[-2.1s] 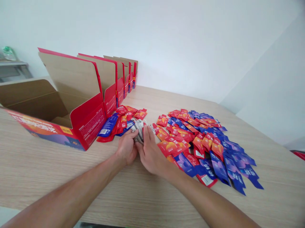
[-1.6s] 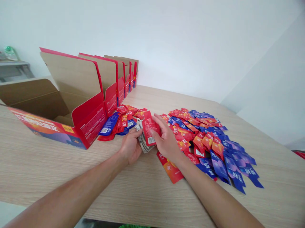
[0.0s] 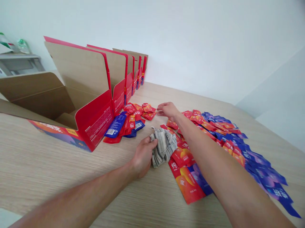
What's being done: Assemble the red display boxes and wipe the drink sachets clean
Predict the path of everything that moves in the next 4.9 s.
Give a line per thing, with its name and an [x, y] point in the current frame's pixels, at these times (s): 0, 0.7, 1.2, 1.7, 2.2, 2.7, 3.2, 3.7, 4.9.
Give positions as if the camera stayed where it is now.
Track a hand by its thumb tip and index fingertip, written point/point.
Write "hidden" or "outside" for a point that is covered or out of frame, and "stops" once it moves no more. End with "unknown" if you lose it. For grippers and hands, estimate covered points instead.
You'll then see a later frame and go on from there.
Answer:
grey striped cloth: [163, 146] [161, 143] [159, 142] [150, 139] [152, 142] [155, 130] [162, 144] [159, 144] [157, 139]
red drink sachet: hidden [174, 120] [171, 121] [157, 137] [162, 136] [153, 147] [157, 108] [143, 106] hidden
red drink sachet: [176, 139] [176, 139] [176, 139] [176, 139] [176, 139] [176, 139] hidden hidden [179, 121]
left hand: [159, 139]/[164, 135] [155, 136]/[159, 130] [153, 135]/[157, 130] [147, 132]/[149, 130] [152, 133]/[155, 128] [148, 133]/[148, 132] [156, 137]/[159, 131] [157, 135]/[160, 131] [150, 132]/[154, 128]
right hand: [156, 107]/[156, 107] [170, 123]/[171, 121] [171, 131]/[167, 119] [156, 154]/[151, 135] [165, 141]/[160, 127] [152, 162]/[150, 140] [162, 106]/[154, 105] [136, 109]/[139, 110] [184, 130]/[179, 123]

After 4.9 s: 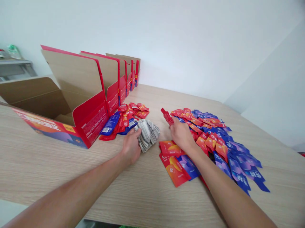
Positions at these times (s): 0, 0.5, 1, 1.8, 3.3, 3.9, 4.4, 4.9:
grey striped cloth: [148, 134] [141, 133] [144, 136] [151, 126] [152, 139] [150, 137] [146, 138] [146, 134]
red drink sachet: [168, 118] [147, 127] [148, 128] [141, 132] [140, 107] hidden hidden hidden
red drink sachet: [170, 149] [170, 149] [170, 149] [170, 149] [170, 149] [172, 149] [151, 127] [144, 132]
left hand: [142, 128]/[145, 124] [141, 128]/[142, 125] [142, 130]/[144, 126] [143, 131]/[142, 127] [148, 133]/[151, 129] [145, 130]/[148, 125] [144, 130]/[147, 126] [141, 129]/[143, 127]
right hand: [172, 125]/[169, 120] [145, 135]/[145, 123] [148, 133]/[146, 125] [139, 142]/[140, 126] [138, 104]/[138, 103] [177, 155]/[164, 144] [147, 135]/[148, 116] [151, 140]/[144, 123]

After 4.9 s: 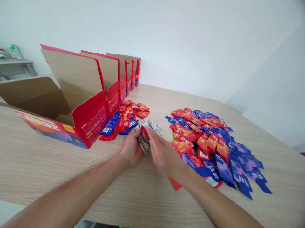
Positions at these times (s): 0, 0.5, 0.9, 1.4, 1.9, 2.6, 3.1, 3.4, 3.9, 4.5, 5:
grey striped cloth: [147, 134] [147, 139] [145, 139] [154, 142] [158, 147] [152, 138] [152, 139] [144, 138] [145, 130] [149, 135] [151, 140]
red drink sachet: [145, 133] [152, 129] [152, 132] [165, 122] [149, 119] stops
red drink sachet: [183, 148] [183, 148] [183, 148] [183, 148] [180, 148] [176, 148] [180, 133] [153, 136] [148, 141] [157, 131] [159, 128]
left hand: [141, 129]/[144, 127] [146, 131]/[149, 126] [143, 131]/[147, 127] [149, 134]/[153, 131] [155, 139]/[159, 137] [146, 131]/[149, 125] [145, 131]/[150, 127] [142, 130]/[147, 127] [140, 128]/[144, 127] [142, 126]/[150, 123] [149, 132]/[153, 127]
right hand: [151, 140]/[145, 123] [153, 133]/[152, 123] [149, 139]/[151, 127] [169, 122]/[167, 113] [146, 122]/[148, 120] [173, 153]/[173, 143] [183, 135]/[177, 125] [145, 148]/[145, 129] [143, 151]/[142, 133] [153, 138]/[153, 130] [154, 128]/[159, 125]

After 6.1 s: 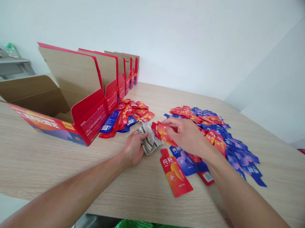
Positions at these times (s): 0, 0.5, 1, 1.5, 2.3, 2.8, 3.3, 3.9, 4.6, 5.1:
grey striped cloth: [150, 139] [157, 142] [157, 141] [153, 138] [152, 137] [146, 134] [151, 140] [145, 135] [157, 142] [156, 141]
red drink sachet: [163, 132] [144, 113] [144, 116] [144, 116] [144, 116] [144, 116] [144, 116] [144, 116] hidden hidden
red drink sachet: [175, 174] [175, 174] [175, 174] [175, 176] [171, 125] [152, 126] [162, 128] [148, 139] [144, 110] [137, 114]
left hand: [149, 133]/[150, 127] [156, 138]/[158, 132] [155, 138]/[158, 132] [151, 134]/[153, 127] [145, 125]/[153, 123] [144, 126]/[153, 125] [146, 123]/[157, 121] [142, 124]/[151, 125] [148, 126]/[159, 125] [147, 126]/[159, 127]
right hand: [168, 128]/[160, 127] [147, 112]/[147, 110] [156, 116]/[154, 113] [186, 205]/[163, 161] [171, 130]/[163, 115] [143, 145]/[149, 125] [166, 129]/[162, 117] [144, 151]/[145, 132] [148, 108]/[143, 103] [138, 111]/[142, 109]

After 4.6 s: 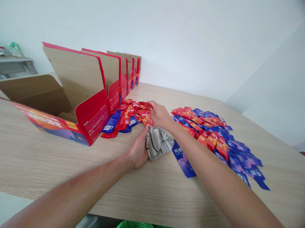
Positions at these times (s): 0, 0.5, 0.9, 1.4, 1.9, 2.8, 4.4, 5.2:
grey striped cloth: [159, 142] [158, 142] [159, 143] [156, 140] [149, 144] [150, 141] [157, 144] [160, 144]
red drink sachet: [147, 110] [139, 114] [140, 114] [140, 114] [140, 114] [140, 114] hidden hidden
red drink sachet: hidden hidden [177, 126] [177, 118] [148, 133] [157, 134] [135, 108] [136, 110]
blue drink sachet: [172, 118] [172, 118] [172, 118] [172, 118] [172, 118] [172, 118] [172, 118] [177, 113]
left hand: [150, 126]/[161, 126] [149, 126]/[161, 128] [157, 133]/[162, 131] [150, 128]/[160, 127] [144, 125]/[154, 123] [145, 123]/[158, 123] [153, 129]/[163, 129] [154, 130]/[164, 131]
right hand: [150, 109]/[145, 104] [140, 111]/[144, 110] [176, 128]/[177, 123] [180, 119]/[178, 108] [151, 140]/[146, 126] [157, 131]/[154, 126] [138, 109]/[138, 107] unknown

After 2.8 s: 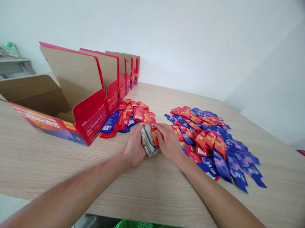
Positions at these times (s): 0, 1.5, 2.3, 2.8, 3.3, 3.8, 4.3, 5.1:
grey striped cloth: [149, 141] [156, 143] [158, 144] [159, 143] [149, 144] [151, 138] [153, 137] [147, 141]
red drink sachet: [155, 134] [133, 107] [134, 110] stops
blue drink sachet: [171, 118] [171, 118] [176, 112] [179, 108] [156, 138] [157, 163] [152, 159] [151, 128]
left hand: [143, 123]/[157, 123] [152, 128]/[161, 128] [152, 130]/[163, 131] [152, 130]/[162, 131] [146, 124]/[160, 125] [144, 124]/[156, 125] [145, 124]/[158, 124] [143, 124]/[155, 122]
right hand: [156, 131]/[152, 125] [136, 109]/[137, 107] unknown

